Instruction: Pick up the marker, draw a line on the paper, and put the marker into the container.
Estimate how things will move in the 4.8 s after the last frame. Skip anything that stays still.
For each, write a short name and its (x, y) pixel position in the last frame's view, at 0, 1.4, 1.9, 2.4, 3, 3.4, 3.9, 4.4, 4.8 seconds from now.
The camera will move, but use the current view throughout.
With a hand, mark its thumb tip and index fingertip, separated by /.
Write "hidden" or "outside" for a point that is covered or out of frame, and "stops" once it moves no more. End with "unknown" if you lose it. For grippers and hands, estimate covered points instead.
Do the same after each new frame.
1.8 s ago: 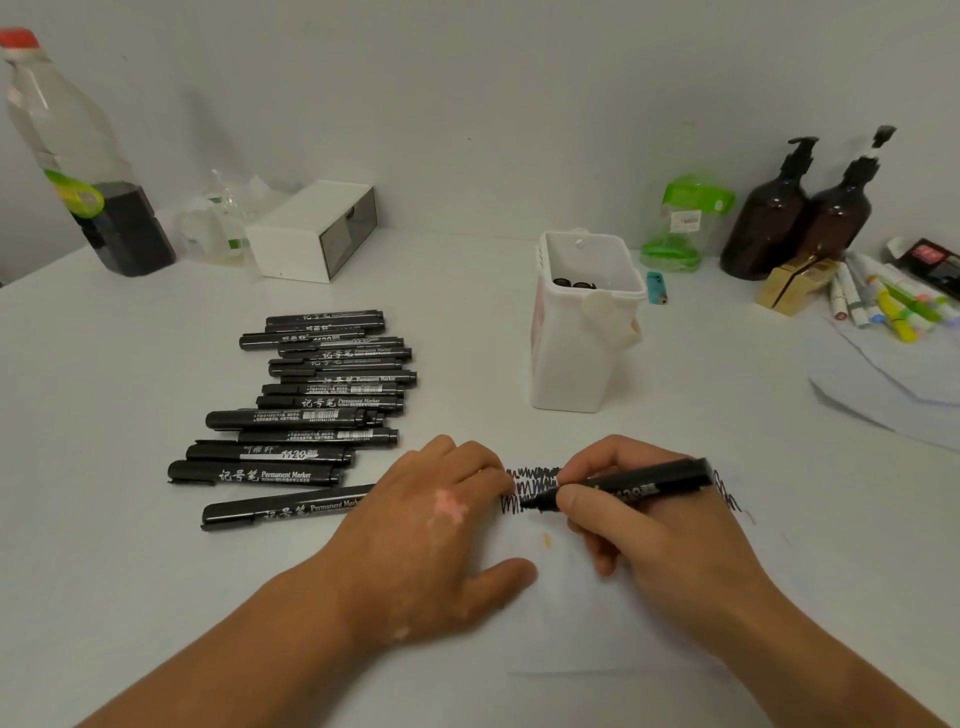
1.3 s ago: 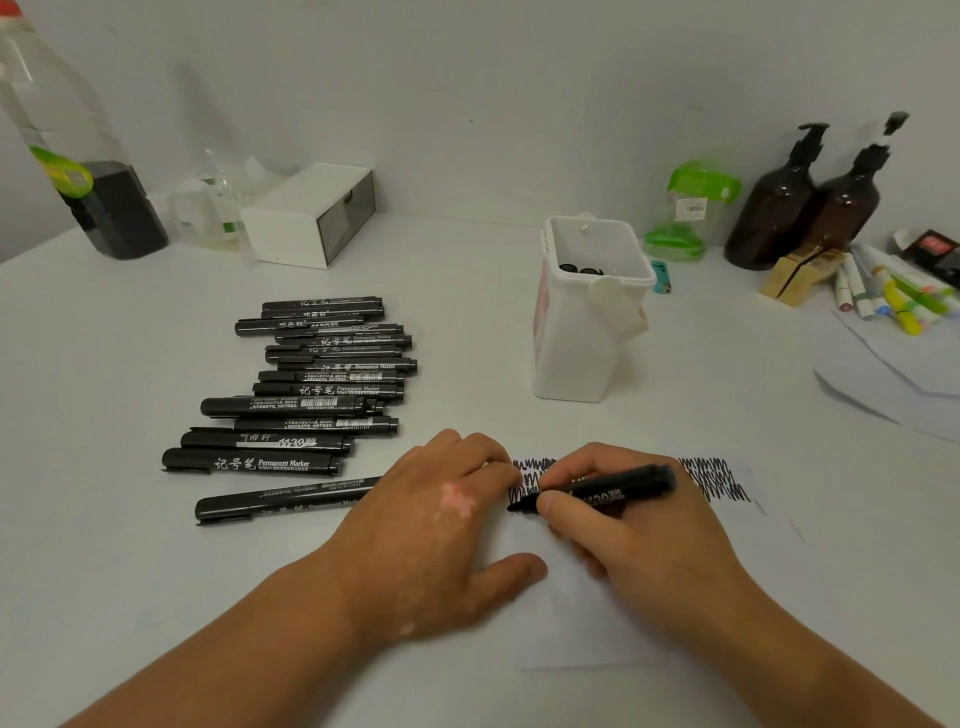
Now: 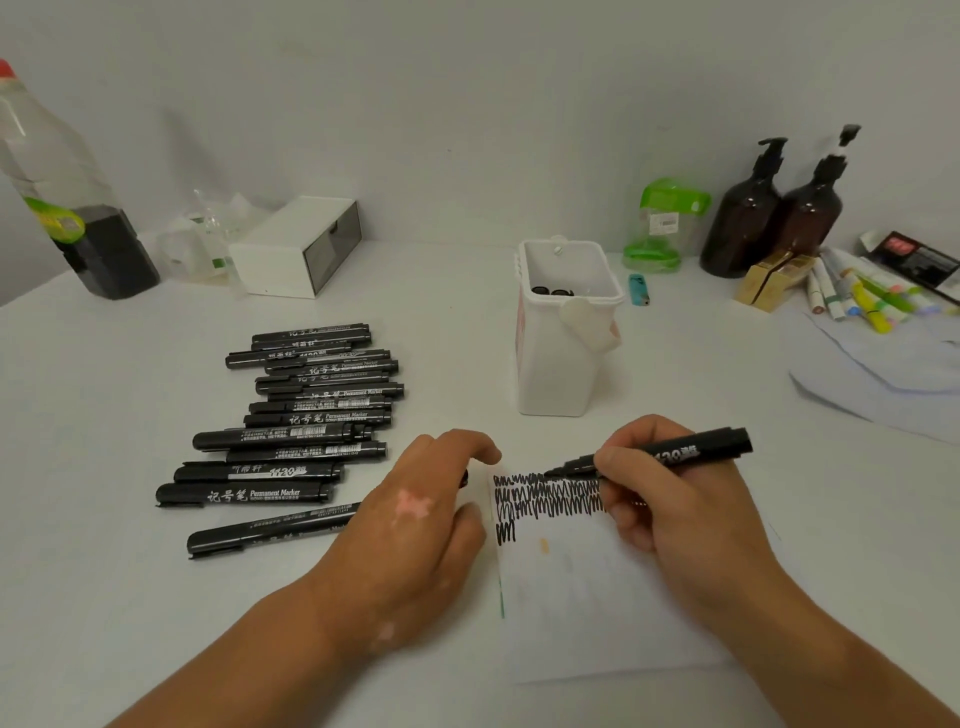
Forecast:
black permanent marker: (648, 456) (548, 480) (536, 482) (499, 468) (557, 404) (631, 195) (587, 274) (587, 285) (587, 294)
left hand: (469, 505)/(502, 455) (476, 459)/(498, 466) (470, 449)/(483, 459) (501, 457)/(517, 437) (491, 475)/(515, 451) (489, 487)/(499, 463) (491, 496)/(501, 469) (493, 498)/(502, 476) (495, 500)/(502, 480)
right hand: (597, 462)/(605, 474) (562, 500)/(561, 475) (543, 506)/(548, 489) (514, 512)/(525, 493) (587, 353)/(582, 314) (652, 125)/(641, 97) (593, 253)/(575, 252) (589, 275)/(572, 295) (613, 227)/(591, 244)

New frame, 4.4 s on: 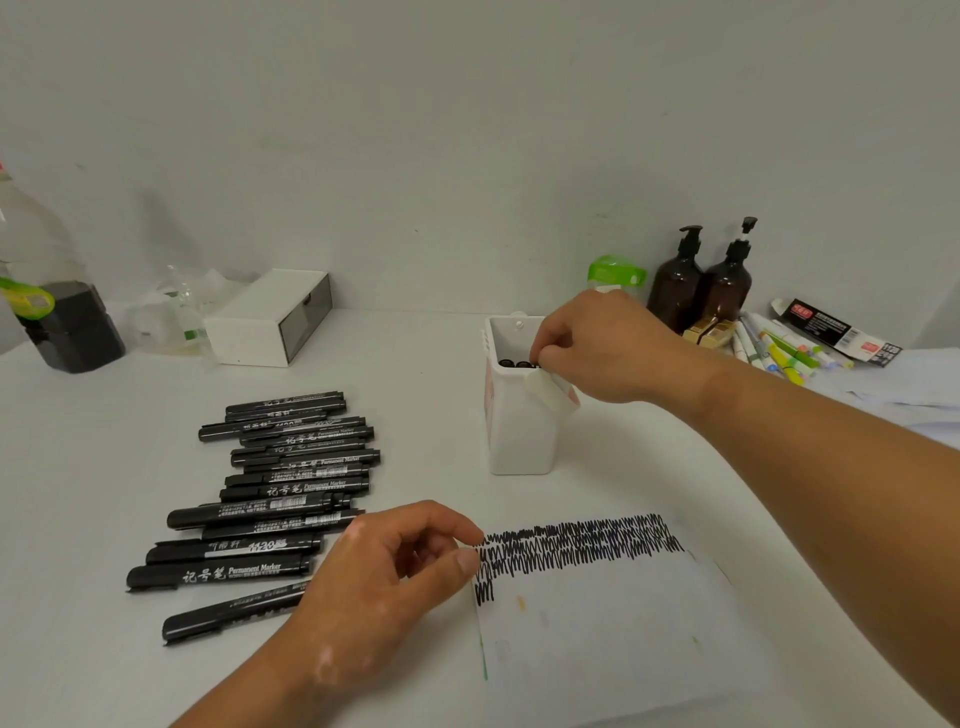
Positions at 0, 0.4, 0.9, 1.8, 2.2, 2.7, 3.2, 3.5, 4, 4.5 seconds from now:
black permanent marker: (247, 611) (247, 611) (247, 611) (407, 574) (526, 535) (522, 533) (555, 530) (556, 535) (612, 513) (572, 551)
left hand: (474, 558)/(480, 536) (477, 560)/(480, 540) (448, 543)/(451, 530) (422, 562)/(423, 563) (521, 543)/(529, 530) (502, 554)/(514, 539) (538, 552)/(531, 566) (536, 552)/(521, 568) (519, 638)/(501, 542) (529, 654)/(514, 539)
right hand: (548, 348)/(534, 366) (566, 311)/(548, 324) (546, 537)/(532, 546) (540, 568)/(539, 580) (551, 520)/(555, 506) (545, 538)/(548, 503) (528, 557)/(522, 537) (528, 556)/(522, 543) (588, 514)/(562, 514) (524, 570)/(523, 566)

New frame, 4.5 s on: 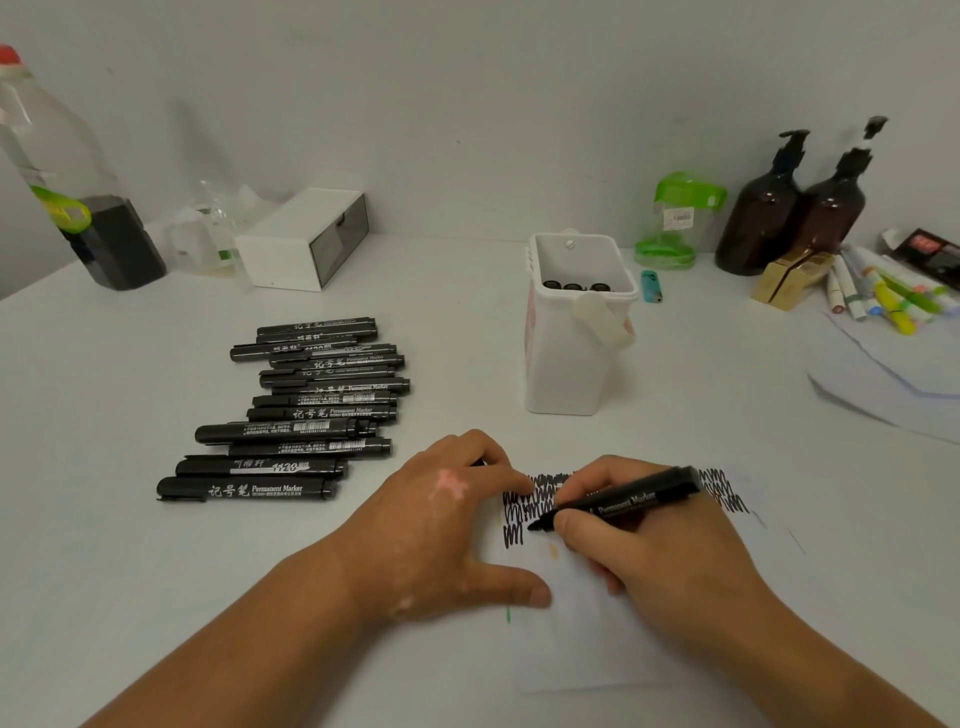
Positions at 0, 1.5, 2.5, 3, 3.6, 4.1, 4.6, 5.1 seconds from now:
black permanent marker: (615, 500) (624, 498) (663, 435) (591, 461) (575, 467) (548, 438) (530, 433) (633, 151)
left hand: (558, 605)/(550, 482) (560, 604)/(547, 483) (507, 467)/(514, 439) (518, 451)/(535, 449) (507, 437)/(512, 450) (540, 451)/(539, 412) (534, 456)/(538, 424) (500, 438)/(509, 415)
right hand: (559, 515)/(558, 512) (567, 519)/(570, 511) (668, 440)/(650, 436) (610, 476)/(609, 456) (588, 479)/(608, 481) (562, 481)/(577, 451) (556, 413)/(542, 372) (679, 7)/outside

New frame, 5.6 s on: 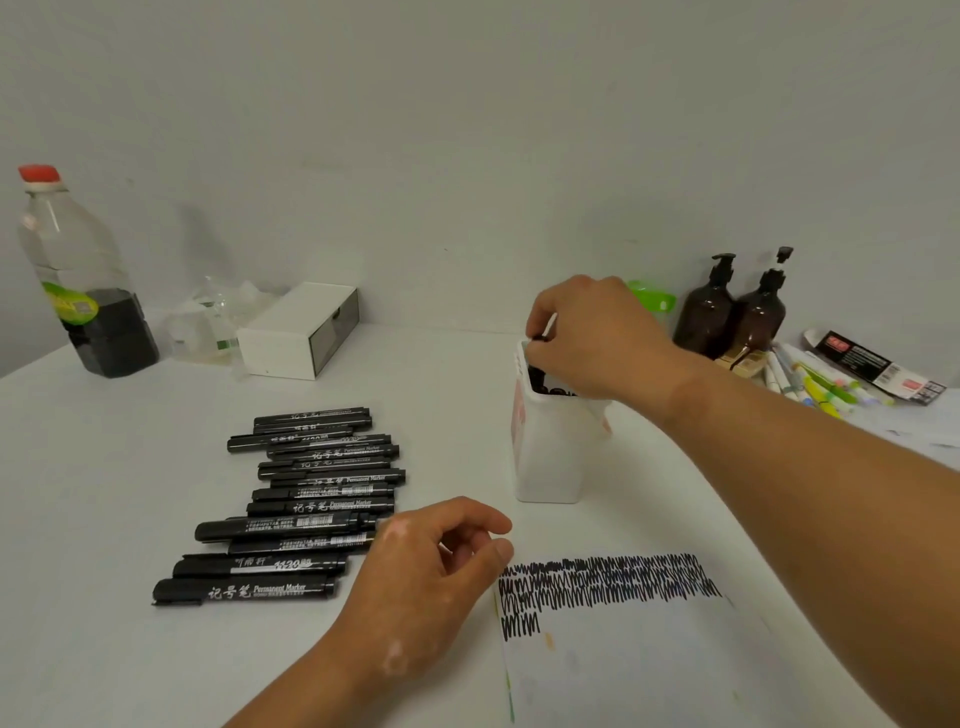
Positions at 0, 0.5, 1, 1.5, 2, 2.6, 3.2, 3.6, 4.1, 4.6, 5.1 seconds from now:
black permanent marker: (245, 590) (245, 590) (245, 590) (245, 590) (258, 602) (537, 594) (560, 565) (594, 575) (599, 577) (599, 584) (656, 559)
left hand: (507, 543)/(513, 536) (507, 543)/(512, 539) (507, 548)/(511, 547) (431, 558)/(438, 546) (272, 623)/(287, 580) (532, 606)/(536, 580) (539, 590)/(546, 550) (587, 602)/(556, 608) (598, 603)/(565, 610) (591, 603)/(568, 602) (571, 700)/(547, 569)
right hand: (529, 345)/(532, 341) (543, 359)/(544, 383) (605, 484)/(610, 501) (588, 586)/(587, 596) (594, 590)/(602, 605) (579, 597)/(574, 577) (595, 571)/(597, 542) (573, 609)/(567, 580) (571, 592)/(570, 586) (573, 596)/(574, 585) (629, 571)/(593, 557)

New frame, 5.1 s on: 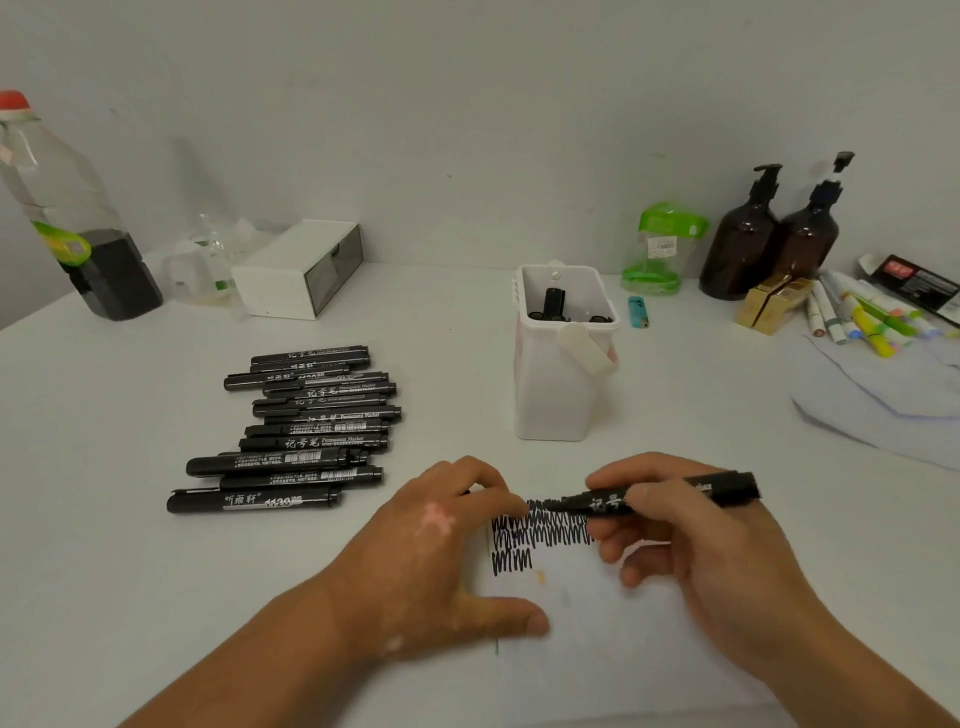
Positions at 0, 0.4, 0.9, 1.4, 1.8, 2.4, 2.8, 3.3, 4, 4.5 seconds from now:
black permanent marker: (654, 495) (616, 525) (612, 528) (620, 530) (626, 527) (659, 474) (623, 486) (567, 496) (567, 500) (537, 470)
left hand: (555, 636)/(541, 506) (554, 638)/(543, 504) (554, 638)/(542, 505) (554, 638)/(543, 504) (554, 638)/(538, 506) (483, 510)/(489, 456) (515, 523)/(520, 476) (505, 482)/(508, 488) (501, 480)/(503, 489) (517, 485)/(528, 442)
right hand: (624, 508)/(587, 494) (562, 539)/(561, 535) (561, 542)/(560, 534) (567, 549)/(565, 541) (579, 549)/(570, 537) (638, 468)/(625, 474) (627, 490)/(603, 480) (570, 497)/(600, 507) (565, 503)/(599, 511) (541, 519)/(566, 493)

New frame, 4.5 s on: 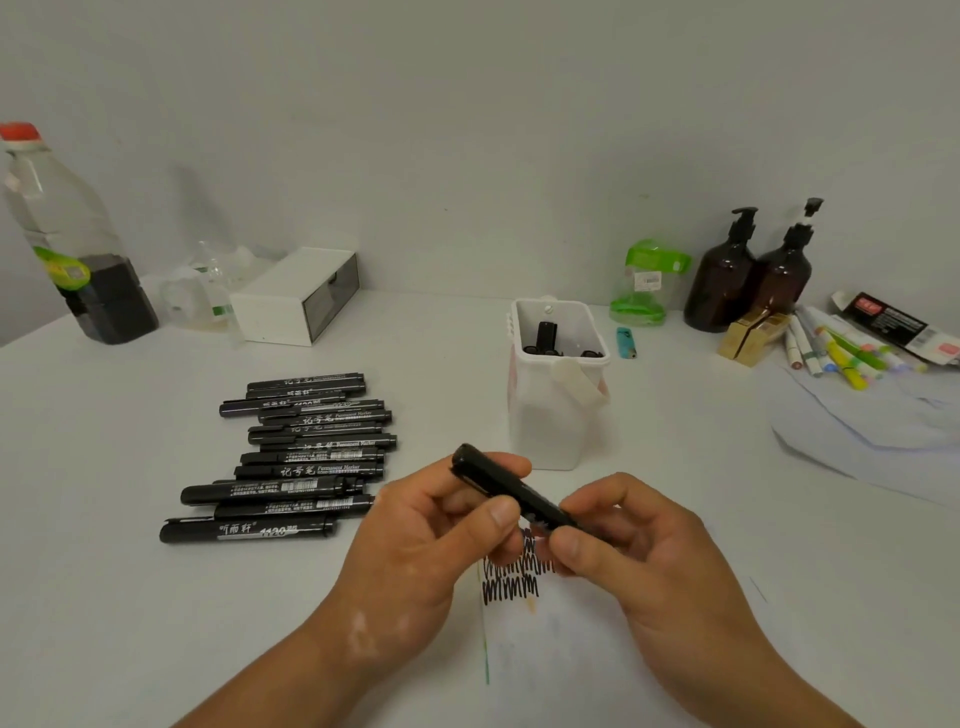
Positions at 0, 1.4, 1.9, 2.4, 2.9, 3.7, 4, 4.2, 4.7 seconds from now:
black permanent marker: (533, 501) (564, 308) (542, 338) (570, 339) stops
black permanent marker: (249, 530) (249, 530) (249, 530) (249, 530) (249, 530) (269, 530) (281, 538) (320, 546) (527, 563)
left hand: (514, 516)/(525, 474) (479, 508)/(483, 512) (479, 507)/(484, 513) (475, 507)/(480, 511) (478, 513)/(486, 514) (290, 543)/(311, 508) (306, 549)/(324, 516) (339, 557)/(353, 531) (531, 568)/(541, 547)
right hand: (537, 550)/(560, 524) (565, 269)/(557, 265) (551, 326)/(547, 345) (571, 292)/(565, 321) (625, 496)/(622, 517) (584, 574)/(590, 594) (593, 577)/(596, 599) (591, 579)/(596, 599) (569, 590)/(562, 563)

